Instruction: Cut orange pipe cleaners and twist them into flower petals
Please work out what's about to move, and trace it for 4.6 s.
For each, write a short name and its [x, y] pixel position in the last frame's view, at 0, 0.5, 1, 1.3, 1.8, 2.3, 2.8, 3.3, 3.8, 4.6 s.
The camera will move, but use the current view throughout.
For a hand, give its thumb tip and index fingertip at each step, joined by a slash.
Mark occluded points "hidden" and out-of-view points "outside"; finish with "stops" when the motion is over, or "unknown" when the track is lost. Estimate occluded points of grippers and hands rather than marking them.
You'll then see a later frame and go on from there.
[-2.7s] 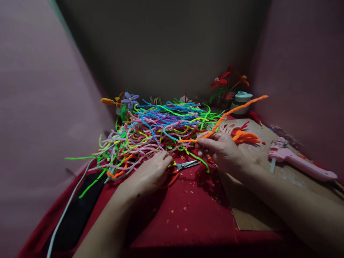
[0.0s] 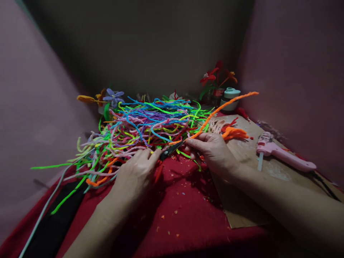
orange pipe cleaner: [213, 114] [214, 112] [216, 112] [214, 112] [213, 114] [211, 116] [202, 127] [186, 143] [184, 141] [151, 144]
scissors with red and yellow handles: [164, 154] [164, 153] [164, 154] [164, 153] [164, 153] [167, 157] [166, 172] stops
left hand: [151, 164]/[161, 154] [155, 161]/[162, 154] [153, 162]/[160, 152] [151, 162]/[160, 152] [149, 163]/[158, 153] [156, 166]/[165, 160] [171, 164]/[174, 158] [165, 150]/[169, 154] [152, 145]/[154, 140] [139, 141]/[148, 143]
right hand: [186, 139]/[188, 147] [189, 136]/[190, 145] [189, 136]/[190, 146] [188, 138]/[189, 147] [187, 138]/[188, 147] [189, 136]/[191, 145] [184, 146]/[184, 150] [187, 141]/[187, 147] [189, 139]/[187, 140] [194, 132]/[192, 132]

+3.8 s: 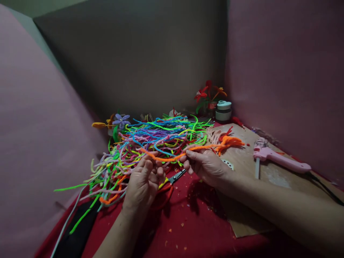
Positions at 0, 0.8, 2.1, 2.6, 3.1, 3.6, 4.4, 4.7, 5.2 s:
orange pipe cleaner: [182, 155] [155, 159] [157, 173] [194, 211] [208, 201] [224, 203] [225, 197] [230, 197] [230, 199]
scissors with red and yellow handles: [171, 181] [171, 181] [171, 181] [171, 181] [171, 181] [171, 181] [168, 183] [160, 189] [168, 185]
left hand: [155, 161]/[157, 156] [145, 158]/[152, 159] [111, 155]/[119, 154] [182, 171]/[182, 174] [172, 170]/[173, 174] [176, 175]/[176, 178] [154, 195]/[161, 190] [152, 208]/[157, 194] [159, 198]/[164, 183]
right hand: [186, 152]/[185, 153] [191, 145]/[189, 146] [191, 158]/[189, 161] [182, 175]/[185, 178] [187, 178]/[184, 181] [189, 178]/[193, 185] [189, 174]/[188, 176] [190, 169]/[187, 172] [191, 166]/[185, 168]

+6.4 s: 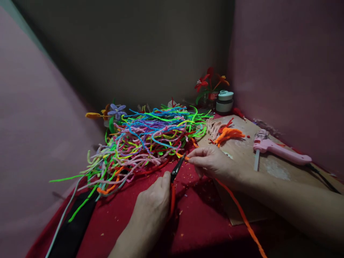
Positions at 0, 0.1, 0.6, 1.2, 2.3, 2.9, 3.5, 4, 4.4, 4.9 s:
orange pipe cleaner: [228, 191] [229, 191] [219, 187] [210, 192] [157, 155] [153, 154] [121, 178] [120, 166] [152, 146] [151, 141]
scissors with red and yellow handles: [173, 175] [171, 174] [167, 174] stops
left hand: [163, 189]/[170, 174] [160, 189]/[167, 173] [162, 175]/[169, 167] [199, 180]/[212, 172] [161, 150]/[164, 154] [157, 150]/[161, 152] [177, 161]/[178, 163] [178, 161]/[178, 168] [178, 160]/[177, 176] [181, 161]/[177, 177]
right hand: [189, 162]/[186, 164] [189, 162]/[186, 164] [195, 145]/[194, 145] [198, 140]/[196, 137] [196, 142]/[201, 140] [195, 148]/[197, 145] [189, 169]/[184, 167] [186, 174]/[185, 174] [185, 180]/[185, 179] [184, 181]/[187, 182]

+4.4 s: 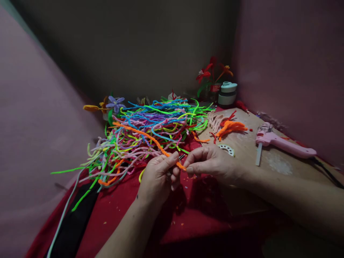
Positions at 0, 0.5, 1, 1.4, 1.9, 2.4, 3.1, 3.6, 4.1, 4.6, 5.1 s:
orange pipe cleaner: [152, 138] [151, 133] [142, 147] [144, 150] [142, 150] [146, 160] [180, 167] [185, 162] [184, 162] [182, 163] [187, 151]
left hand: [179, 152]/[177, 168] [182, 154]/[177, 169] [160, 145]/[168, 154] [141, 142]/[145, 148] [119, 139]/[125, 143] [116, 139]/[121, 141] [138, 141]/[143, 142] [129, 139]/[142, 140] [141, 144]/[145, 146] [136, 143]/[138, 153] [151, 181]/[158, 176]
right hand: [186, 172]/[185, 171] [184, 174]/[188, 175] [187, 165]/[190, 169] [185, 156]/[195, 164] [186, 157]/[191, 163] [189, 179]/[185, 175] [181, 172]/[183, 173] [186, 162]/[184, 169] [187, 164]/[185, 170] [186, 164]/[184, 171] [190, 154]/[188, 159]

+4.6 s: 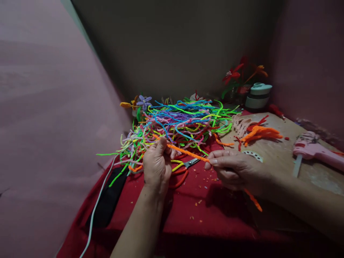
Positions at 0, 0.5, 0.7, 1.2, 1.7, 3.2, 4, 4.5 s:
orange pipe cleaner: [208, 161] [212, 150] [215, 148] [216, 150] [215, 153] [214, 157] [214, 154] [218, 143]
scissors with red and yellow handles: [186, 165] [185, 165] [182, 170] [185, 167] [188, 165] [189, 167] [178, 169] [180, 162]
left hand: [167, 137]/[166, 146] [172, 174]/[178, 170] [167, 177]/[174, 173] [172, 178]/[179, 163] [173, 175]/[182, 163] [173, 178]/[183, 165] [169, 179]/[177, 165] [174, 172]/[180, 159]
right hand: [211, 163]/[209, 169] [215, 154]/[213, 158] [215, 152]/[213, 154] [216, 153]/[214, 153] [217, 158]/[212, 156] [216, 161]/[213, 157] [215, 154]/[218, 156] [218, 144]/[222, 149]

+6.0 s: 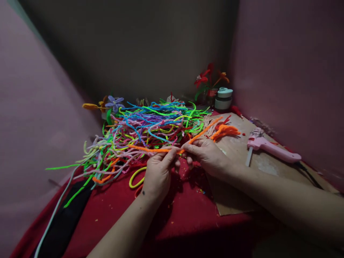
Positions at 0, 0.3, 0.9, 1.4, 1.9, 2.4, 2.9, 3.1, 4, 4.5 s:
orange pipe cleaner: [180, 151] [180, 154] [170, 143] [168, 141] [165, 142] [165, 145] [167, 149] [171, 153] [176, 152] [179, 157]
left hand: [177, 149]/[181, 150] [182, 151]/[182, 152] [179, 149]/[179, 148] [178, 146]/[180, 149] [178, 148]/[177, 161] [173, 145]/[174, 147] [174, 150]/[170, 157] [175, 151]/[171, 157] [179, 154]/[176, 160] [174, 160]/[180, 155]
right hand: [182, 146]/[184, 154] [183, 161]/[188, 167] [182, 158]/[177, 167] [180, 157]/[179, 164] [178, 158]/[184, 168] [178, 160]/[181, 166] [176, 167]/[182, 170] [177, 164]/[179, 169] [180, 160]/[181, 164] [181, 162]/[183, 166]

